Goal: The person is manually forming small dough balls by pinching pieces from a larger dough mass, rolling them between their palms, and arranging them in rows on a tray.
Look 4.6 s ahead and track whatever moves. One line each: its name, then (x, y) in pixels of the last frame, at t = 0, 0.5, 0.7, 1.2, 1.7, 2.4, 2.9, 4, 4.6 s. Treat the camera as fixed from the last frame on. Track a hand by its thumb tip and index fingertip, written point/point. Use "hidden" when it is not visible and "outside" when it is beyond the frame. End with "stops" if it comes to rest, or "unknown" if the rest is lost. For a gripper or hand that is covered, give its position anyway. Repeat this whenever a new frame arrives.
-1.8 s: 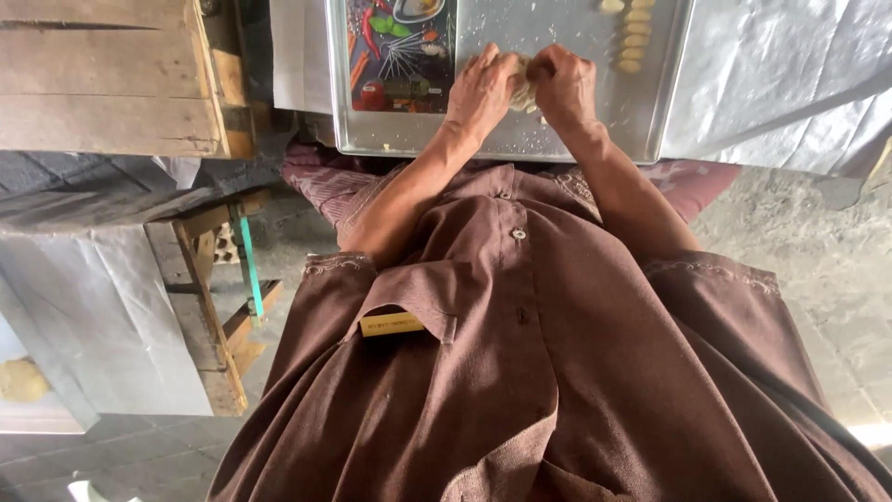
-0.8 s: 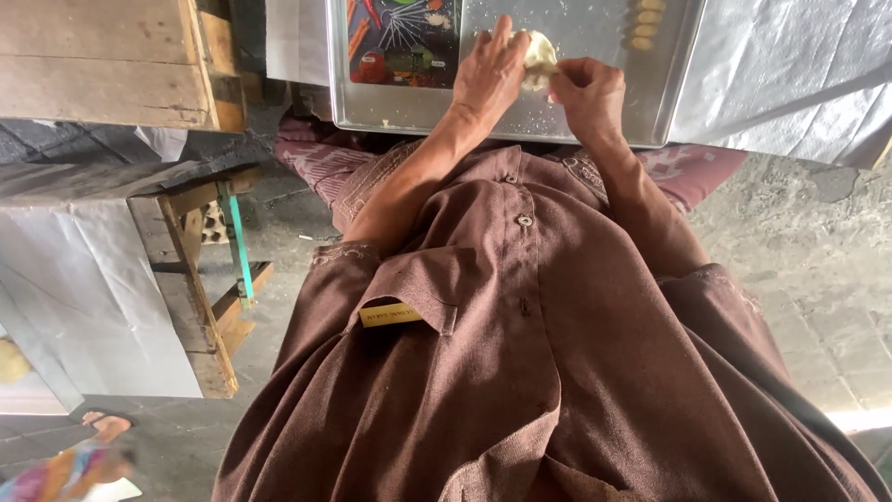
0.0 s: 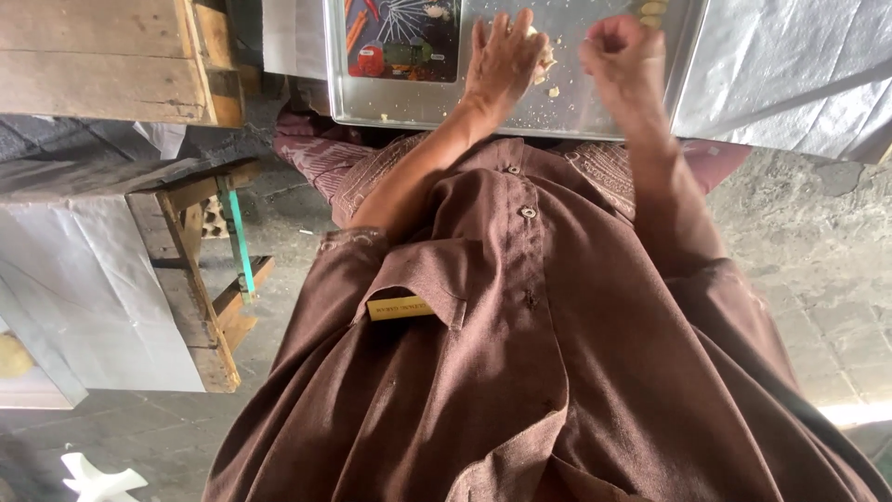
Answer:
large pale dough mass: (532, 54) (528, 53) (514, 47) stops
left hand: (532, 72)/(533, 52) (520, 67)/(535, 66) (527, 77)/(537, 72) (537, 87)/(544, 70) (506, 81)/(503, 77) (407, 119)/(389, 145) (404, 123)/(404, 125) unknown
right hand: (581, 54)/(574, 51) (558, 88)/(552, 88) (564, 81)/(557, 86) (553, 87)/(544, 94) (548, 61)/(548, 59) (543, 39)/(539, 49) (521, 60)/(522, 47) (531, 56)/(538, 47) (548, 47)/(542, 56)

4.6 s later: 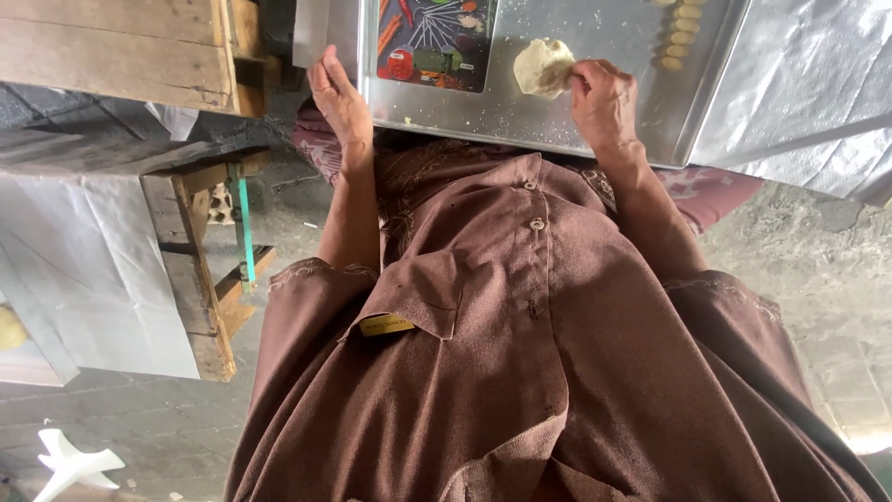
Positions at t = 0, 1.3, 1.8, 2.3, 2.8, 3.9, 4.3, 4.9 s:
small dough piece: (570, 79) hidden (447, 44) stops
left hand: (327, 59)/(333, 46) (339, 58)/(344, 50) (341, 61)/(345, 52) (339, 60)/(344, 51) (340, 60)/(345, 51) (439, 32)/(436, 37) (402, 11)/outside (383, 23)/outside
right hand: (576, 66)/(569, 74) (540, 22)/(519, 27) (587, 75)/(579, 79) stops

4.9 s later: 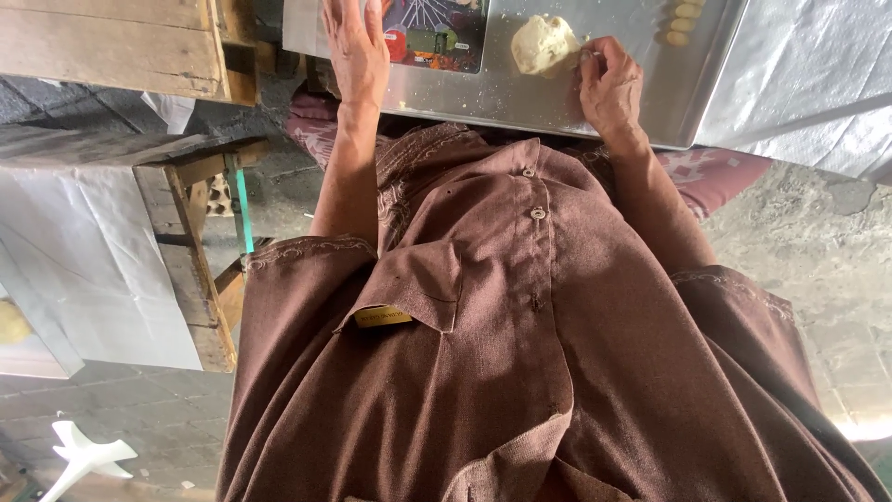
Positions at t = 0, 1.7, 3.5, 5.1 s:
small dough piece: (435, 15) (435, 15) outside hidden
right hand: (589, 47)/(582, 52) (589, 43)/(582, 49) (585, 35)/(580, 31) (602, 42)/(594, 57)

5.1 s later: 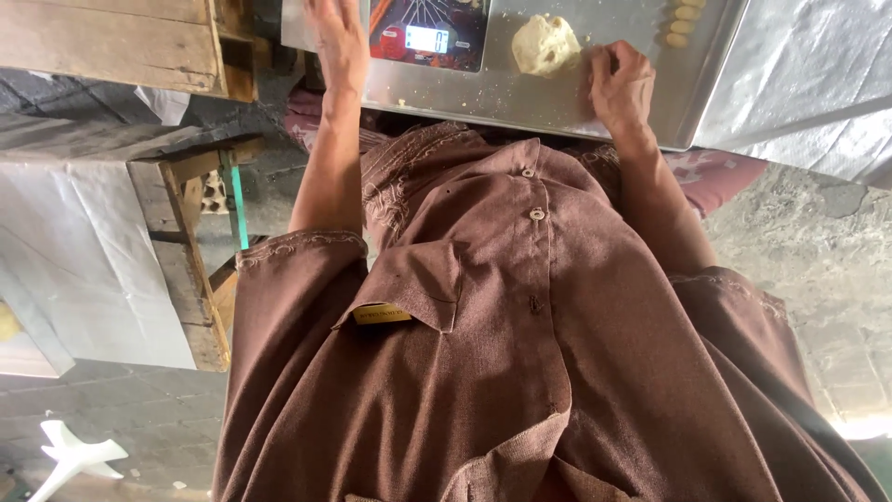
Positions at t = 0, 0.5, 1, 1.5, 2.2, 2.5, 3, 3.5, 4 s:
small dough piece: hidden hidden hidden outside (537, 41) hidden hidden hidden hidden
right hand: (599, 45)/(592, 59) (600, 38)/(595, 56) (601, 39)/(595, 56) (617, 41)/(607, 66) (542, 31)/(528, 9) (532, 81)/(552, 24) (536, 79)/(541, 15) (541, 76)/(550, 4) (522, 70)/outside

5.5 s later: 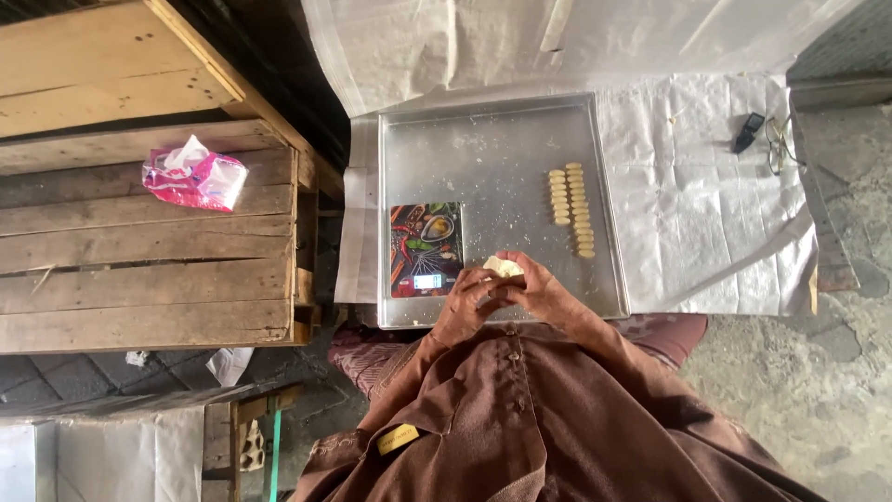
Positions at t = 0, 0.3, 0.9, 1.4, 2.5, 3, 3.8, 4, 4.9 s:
left hand: (510, 298)/(509, 282) (494, 283)/(490, 279) (505, 276)/(500, 269) (499, 282)/(496, 277) (499, 285)/(498, 272) (505, 291)/(503, 276) (498, 283)/(496, 277) (507, 289)/(505, 279) (501, 288)/(498, 282)
right hand: (494, 290)/(495, 253) (488, 292)/(492, 256) (496, 273)/(503, 240) (499, 281)/(495, 247) (501, 274)/(514, 223) (503, 283)/(516, 236) (495, 284)/(503, 243) (498, 288)/(511, 240) (497, 293)/(511, 247)

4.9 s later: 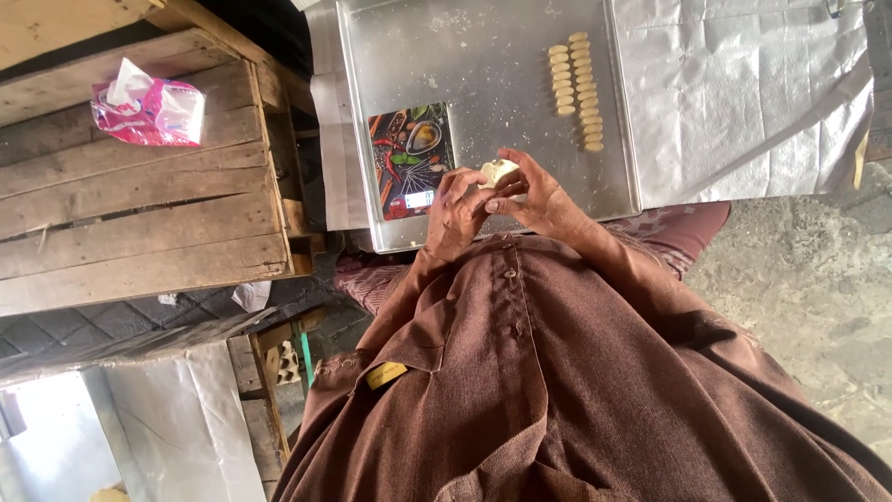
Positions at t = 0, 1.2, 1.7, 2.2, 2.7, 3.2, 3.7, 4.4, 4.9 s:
right hand: (487, 206)/(500, 151) (491, 203)/(490, 161) (499, 196)/(500, 160) (497, 200)/(502, 165) (497, 205)/(504, 170) (497, 201)/(505, 177) stops

